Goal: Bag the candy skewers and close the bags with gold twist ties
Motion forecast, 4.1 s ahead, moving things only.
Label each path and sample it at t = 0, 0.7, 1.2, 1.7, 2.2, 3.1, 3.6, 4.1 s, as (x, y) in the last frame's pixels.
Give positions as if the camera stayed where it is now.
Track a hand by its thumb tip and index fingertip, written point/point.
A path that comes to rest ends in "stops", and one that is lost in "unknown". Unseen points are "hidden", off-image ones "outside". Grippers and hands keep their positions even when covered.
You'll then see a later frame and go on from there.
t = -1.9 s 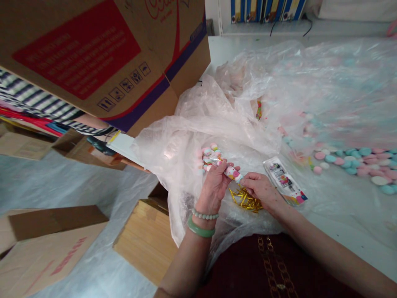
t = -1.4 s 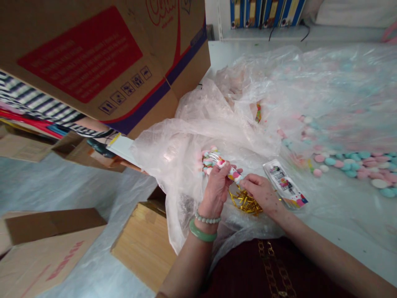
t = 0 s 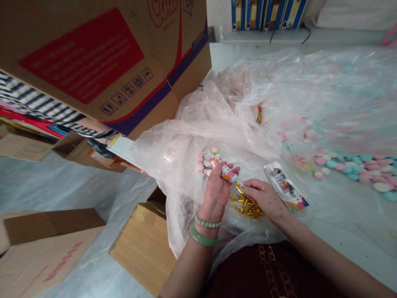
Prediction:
pastel marshmallow skewer: (226, 171) (223, 163) (223, 162) (218, 174) (228, 165) (220, 181) hidden hidden
clear printed candy bag: (222, 167) (218, 158) (219, 158) (216, 170) (224, 162) (218, 180) hidden hidden
left hand: (220, 161)/(224, 164) (226, 164)/(229, 166) (218, 167)/(223, 170) (208, 155)/(217, 160) (236, 166)/(236, 173) (225, 173)/(235, 181) unknown
right hand: (241, 187)/(242, 193) (239, 189)/(242, 196) (240, 186)/(243, 193) (233, 195)/(237, 198) (242, 181)/(240, 186) (236, 191)/(227, 186) unknown

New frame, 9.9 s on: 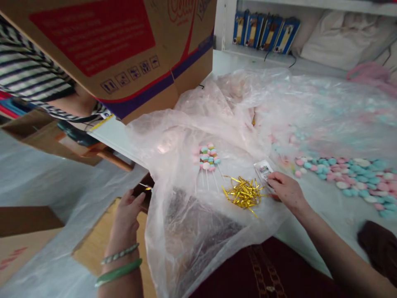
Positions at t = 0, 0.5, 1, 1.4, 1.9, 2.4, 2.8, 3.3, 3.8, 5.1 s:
clear printed candy bag: (265, 175) (269, 180) (269, 182) (226, 189) (200, 188) (207, 189) (208, 185) (208, 176) (206, 161) (204, 156)
pastel marshmallow skewer: (214, 154) (214, 154) (214, 154) (214, 154) (214, 154) (231, 153) (226, 160) (244, 165) hidden (239, 154)
left hand: (147, 193)/(142, 189) (193, 163)/(189, 159) (271, 183)/(270, 184) (227, 177)/(229, 180) (202, 178)/(202, 183) (208, 184)/(210, 187) (210, 179)/(209, 181) (210, 171)/(211, 173) (207, 157)/(208, 159) (205, 154)/(205, 155)
right hand: (271, 180)/(269, 184) (280, 179)/(276, 180) (265, 175)/(265, 182) (228, 184)/(228, 184) (224, 171)/(221, 174) (244, 164)/(243, 170) (239, 169)/(238, 173) (258, 173)/(258, 180) unknown

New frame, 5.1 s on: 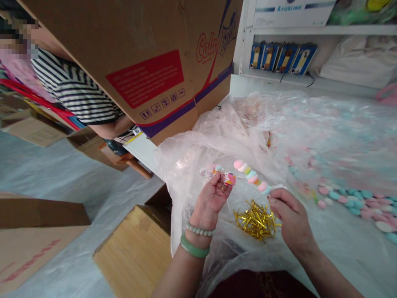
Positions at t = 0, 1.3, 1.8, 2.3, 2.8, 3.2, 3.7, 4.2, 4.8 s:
clear printed candy bag: (218, 175) (212, 177) (233, 183) (230, 175) (236, 184) (240, 186) (238, 184) (233, 181) (243, 182)
pastel marshmallow skewer: (252, 177) (259, 190) (262, 193) (267, 193) (259, 192) (257, 194) (254, 193) (258, 186) (259, 179)
left hand: (219, 173)/(219, 175) (216, 172)/(214, 169) (238, 189)/(240, 184) (240, 180)/(238, 182) (247, 179)/(248, 178) (249, 178)/(252, 181) (247, 177)/(249, 180) (239, 169)/(240, 171) (248, 174)/(251, 175)
right hand: (270, 198)/(272, 207) (275, 205)/(274, 211) (278, 207)/(279, 215) (281, 210)/(282, 216) (273, 209)/(274, 219) (266, 208)/(268, 219) (263, 205)/(263, 213) (263, 200)/(267, 209) (255, 197)/(255, 198)

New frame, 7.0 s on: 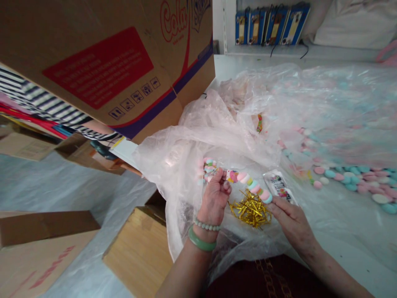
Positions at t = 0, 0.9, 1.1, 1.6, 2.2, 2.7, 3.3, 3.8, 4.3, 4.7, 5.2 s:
clear printed candy bag: (222, 175) (223, 175) (227, 176) (230, 176) (225, 170) (234, 168) (233, 166) (229, 164) (229, 167) (230, 168) (228, 172)
pastel marshmallow skewer: (255, 187) (251, 187) (249, 190) (249, 188) (247, 188) (249, 185) (247, 187) (243, 184) stops
left hand: (222, 167)/(221, 174) (224, 169)/(222, 173) (230, 170)/(229, 178) (233, 170)/(233, 176) (233, 169)/(233, 174) (241, 172)/(243, 179) (237, 167)/(248, 175) (238, 166)/(241, 167) (232, 162)/(240, 170) (236, 165)/(244, 174) (236, 168)/(242, 177)
right hand: (266, 203)/(268, 215) (262, 203)/(264, 210) (259, 204)/(268, 216) (261, 204)/(261, 212) (255, 201)/(264, 211) (257, 201)/(257, 209) (254, 201)/(254, 208) (254, 200)/(252, 206) (253, 200)/(258, 212) (257, 198)/(256, 205) (255, 197)/(258, 205)

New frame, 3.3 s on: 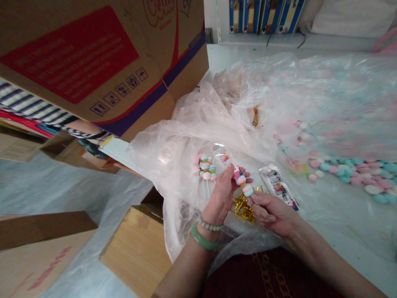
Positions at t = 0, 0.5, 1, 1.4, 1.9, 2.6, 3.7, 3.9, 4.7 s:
clear printed candy bag: (228, 162) (224, 161) (225, 164) (226, 164) (224, 168) (221, 169) (224, 168) stops
pastel marshmallow skewer: (244, 184) (239, 180) (239, 181) (242, 179) (241, 180) (243, 179) (237, 179) (236, 178) (232, 176)
left hand: (232, 163)/(244, 172) (234, 163)/(237, 163) (227, 159)/(236, 167) (232, 162)/(240, 171) (232, 165)/(238, 173) (231, 165)/(236, 172) (231, 164)/(234, 166) (233, 166)/(237, 168) (228, 163)/(232, 167)
right hand: (251, 197)/(251, 204) (251, 197)/(249, 202) (249, 196)/(255, 208) (254, 195)/(252, 201) (252, 194)/(254, 201) (256, 189)/(257, 194) (248, 194)/(253, 203) (246, 194)/(250, 199) (242, 189)/(247, 193)

